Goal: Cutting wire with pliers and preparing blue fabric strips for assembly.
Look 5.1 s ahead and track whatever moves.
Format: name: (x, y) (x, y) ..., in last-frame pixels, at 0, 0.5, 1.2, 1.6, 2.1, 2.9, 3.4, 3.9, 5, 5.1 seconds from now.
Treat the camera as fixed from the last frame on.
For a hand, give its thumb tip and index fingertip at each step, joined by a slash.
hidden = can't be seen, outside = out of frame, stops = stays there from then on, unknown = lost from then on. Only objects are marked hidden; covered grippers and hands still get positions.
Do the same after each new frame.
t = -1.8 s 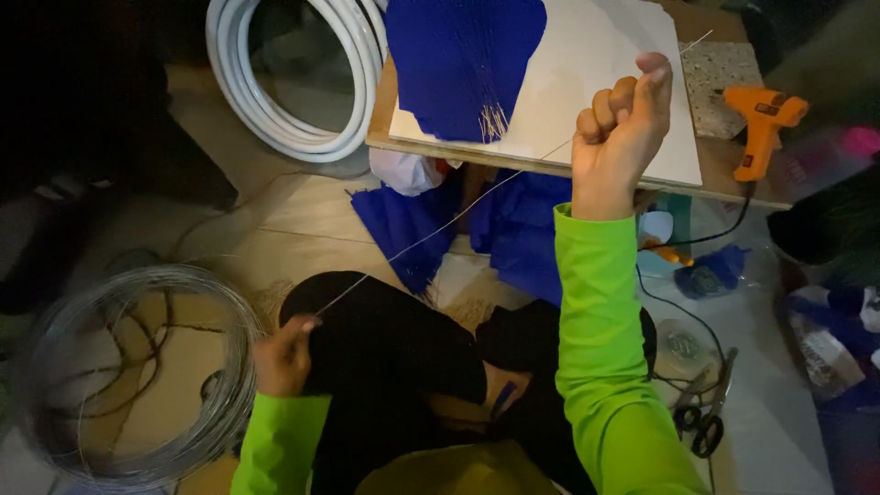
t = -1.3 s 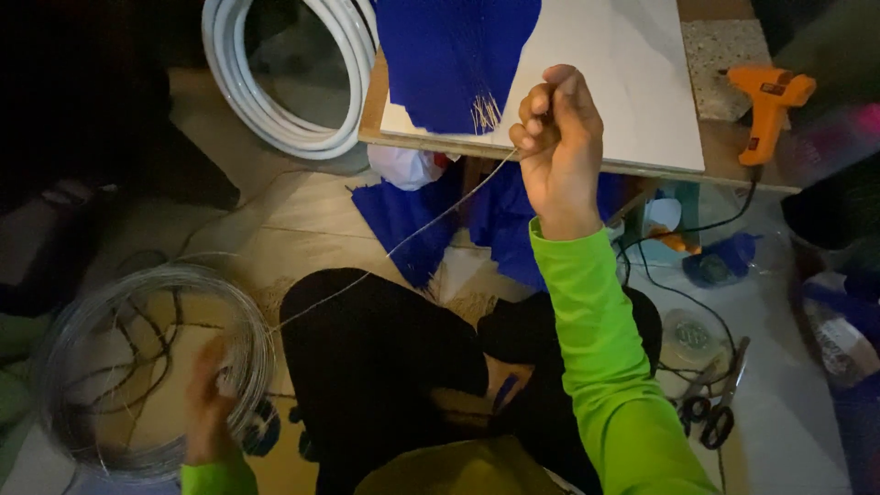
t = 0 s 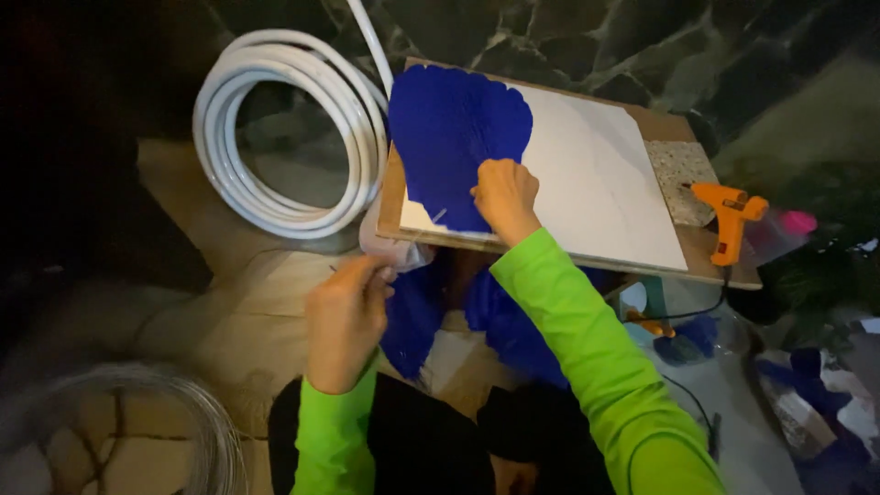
thin silver wire: hidden (413, 232) (534, 190) (592, 235) (591, 269) (592, 275) (586, 275) (586, 277) (591, 273) (594, 269)
blue fabric-wrapped stick: hidden hidden (469, 370) (608, 242) (603, 256) (603, 260) (596, 260) (597, 261) (609, 252) (607, 252)
left hand: (381, 272)/(394, 269) (339, 245)/(350, 239) (523, 214)/(530, 214) (557, 259)/(569, 262) (564, 282)/(577, 285) (557, 285)/(571, 290) (551, 284)/(564, 284) (555, 281)/(570, 280) (492, 324)/(497, 329) (484, 325)/(487, 330)
right hand: (478, 190)/(488, 188) (493, 228)/(496, 233) (471, 353)/(470, 355) (631, 246)/(630, 215) (617, 241)/(615, 227) (628, 242)/(614, 237) (621, 244)/(608, 235) (617, 248)/(608, 231) (722, 197)/(711, 190) (719, 203)/(707, 195)

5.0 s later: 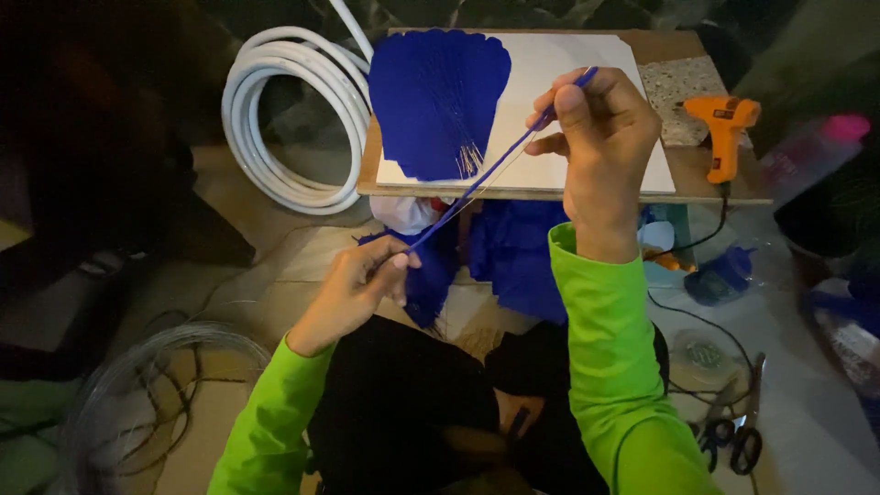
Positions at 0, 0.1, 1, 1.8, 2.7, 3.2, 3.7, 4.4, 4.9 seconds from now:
thin silver wire: (474, 197) (479, 193) (482, 204) (485, 205) (425, 126) (427, 90) (431, 187) (401, 269) (412, 343)
blue fabric-wrapped stick: (488, 173) (489, 174) (485, 179) (484, 183) (421, 115) (433, 30) (405, 137) (335, 248) (364, 304)
left hand: (406, 261)/(416, 267) (401, 264)/(409, 270) (401, 270)/(421, 269) (404, 273)/(425, 271) (378, 206)/(388, 223) (434, 59)/(445, 80) (405, 134)/(421, 151) (410, 272)/(418, 272) (423, 346)/(426, 352)
right hand: (561, 92)/(562, 89) (558, 98)/(559, 95) (535, 115)/(547, 91) (538, 117)/(550, 89) (564, 68)/(547, 16) (453, 180)/(422, 146) (446, 213)/(449, 202) (451, 289)/(453, 292) (458, 375)/(459, 371)

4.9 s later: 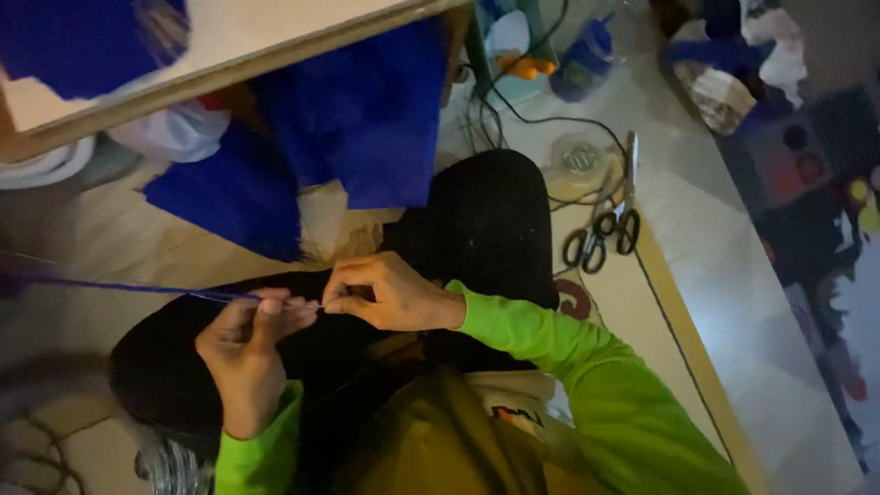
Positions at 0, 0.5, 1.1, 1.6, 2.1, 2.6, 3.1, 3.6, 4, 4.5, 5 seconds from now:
thin silver wire: (254, 301) (246, 359) (192, 410) outside (43, 380) (102, 428) (130, 424) (140, 418) (155, 414) (155, 413) (164, 411)
blue fabric-wrapped stick: (151, 289) (135, 373) (120, 447) outside outside outside outside outside outside outside outside
orange-handled pliers: (524, 66) (524, 66) (526, 37) (450, 123) (294, 299) (123, 479) (60, 474) (42, 477) (53, 471) (41, 468) (49, 453)
left hand: (273, 297)/(284, 298) (225, 366)/(234, 370) (205, 402)/(218, 399) outside/(18, 307) (56, 372)/(75, 350) (113, 415)/(124, 395) (141, 407)/(150, 391) (151, 401)/(159, 386) (164, 396)/(168, 381) (165, 396)/(170, 382) (174, 395)/(180, 381)
right hand: (332, 309)/(331, 304) (629, 235)/(631, 224) (550, 48)/(561, 43) (529, 72)/(552, 62) (554, 187)/(584, 123) (330, 418)/(293, 393) (313, 396)/(297, 393) (313, 400)/(280, 383) (299, 391)/(301, 385) (306, 381)/(307, 376) (286, 368)/(287, 365)

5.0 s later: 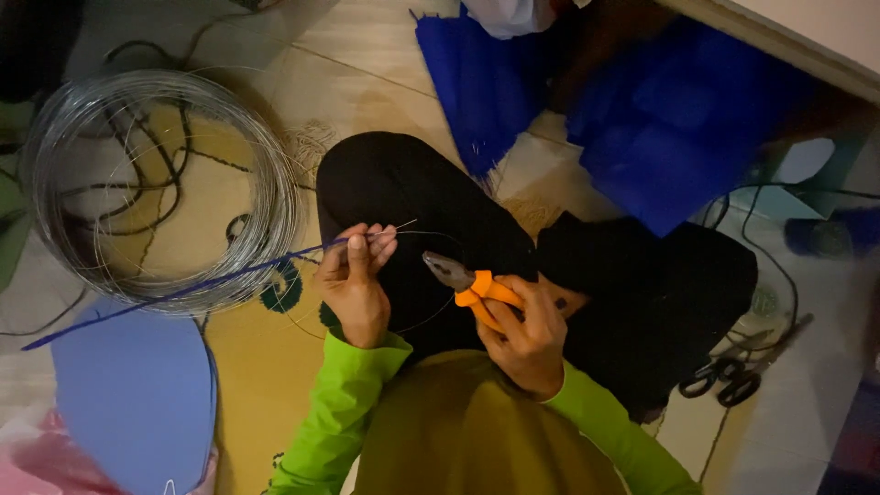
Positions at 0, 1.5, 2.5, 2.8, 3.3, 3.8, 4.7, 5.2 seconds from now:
thin silver wire: (337, 242) (340, 246) (337, 245) (337, 248) (337, 248) (335, 248) (393, 210) (412, 203)
blue fabric-wrapped stick: (213, 282) (211, 284) (207, 275) (207, 277) (206, 277) (214, 274) (350, 173) (385, 176)
orange-handled pliers: (473, 287) (465, 307) (527, 196) (539, 204) (540, 201) (544, 205) (453, 205) (456, 210)
left hand: (356, 236)/(364, 228) (359, 238)/(368, 231) (347, 239)/(354, 231) (349, 241)/(356, 234) (348, 242)/(355, 233) (348, 242)/(355, 233) (441, 261)/(449, 266) (450, 270)/(459, 279)
right hand: (478, 300)/(485, 299) (476, 357)/(465, 338) (485, 206)/(507, 222) (499, 210)/(524, 233) (511, 215)/(521, 227) (506, 228)/(529, 231) (453, 219)/(445, 204) (456, 222)/(448, 230)

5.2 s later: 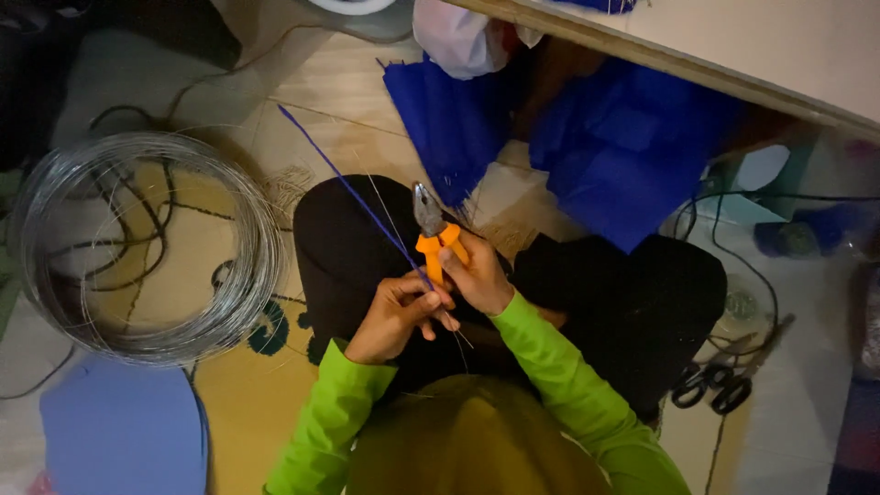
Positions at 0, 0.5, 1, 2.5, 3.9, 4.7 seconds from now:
thin silver wire: (396, 234) (391, 234) (348, 241) (441, 214) (273, 221) (286, 247)
blue fabric-wrapped stick: (369, 210) (365, 217) (334, 242) (418, 240) (178, 257) (155, 309)
orange-handled pliers: (437, 238) (438, 240) (494, 224) (471, 290) (409, 302) (400, 278)
left hand: (437, 295)/(446, 303) (435, 296)/(444, 303) (409, 292)/(421, 298) (474, 377)/(473, 384) (289, 211)/(291, 197) (306, 236)/(308, 223)
right hand: (437, 249)/(432, 257) (437, 255)/(435, 268) (482, 239)/(483, 253) (480, 314)/(467, 311) (422, 362)/(421, 336) (406, 335)/(402, 307)

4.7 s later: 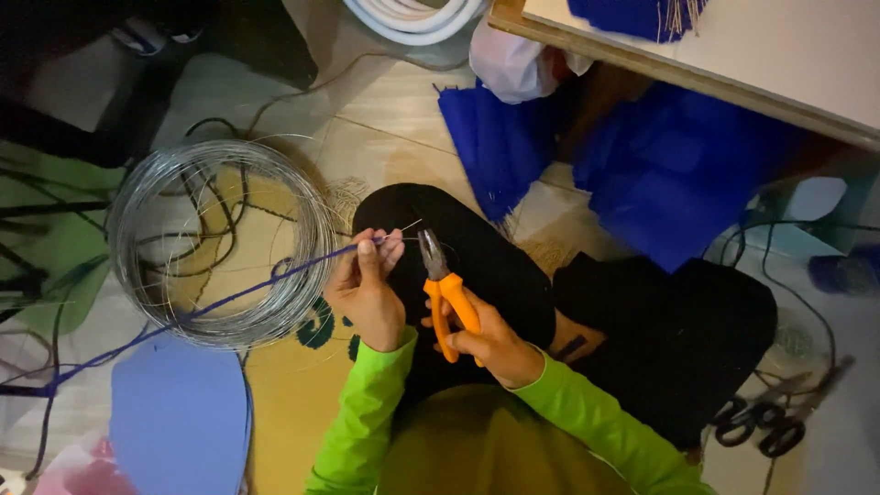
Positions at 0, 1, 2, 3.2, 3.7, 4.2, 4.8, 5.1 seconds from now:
thin silver wire: (344, 250) (362, 270) (369, 279) (370, 280) (369, 281) (369, 282) (377, 283) (382, 283)
blue fabric-wrapped stick: (234, 296) (265, 313) (283, 320) (292, 319) (293, 321) (294, 322) (302, 321) (307, 323)
left hand: (362, 241)/(364, 231) (382, 262)/(390, 254) (383, 271)/(390, 262) (380, 271)/(388, 264) (381, 273)/(388, 267) (382, 275)/(389, 268) (389, 275)/(397, 267) (394, 275)/(402, 268)
right hand: (446, 339)/(443, 312) (455, 327)/(451, 303) (439, 309)/(448, 278) (444, 318)/(440, 287) (441, 316)/(438, 294) (441, 315)/(439, 293) (436, 307)/(440, 299) (439, 301)/(444, 301)

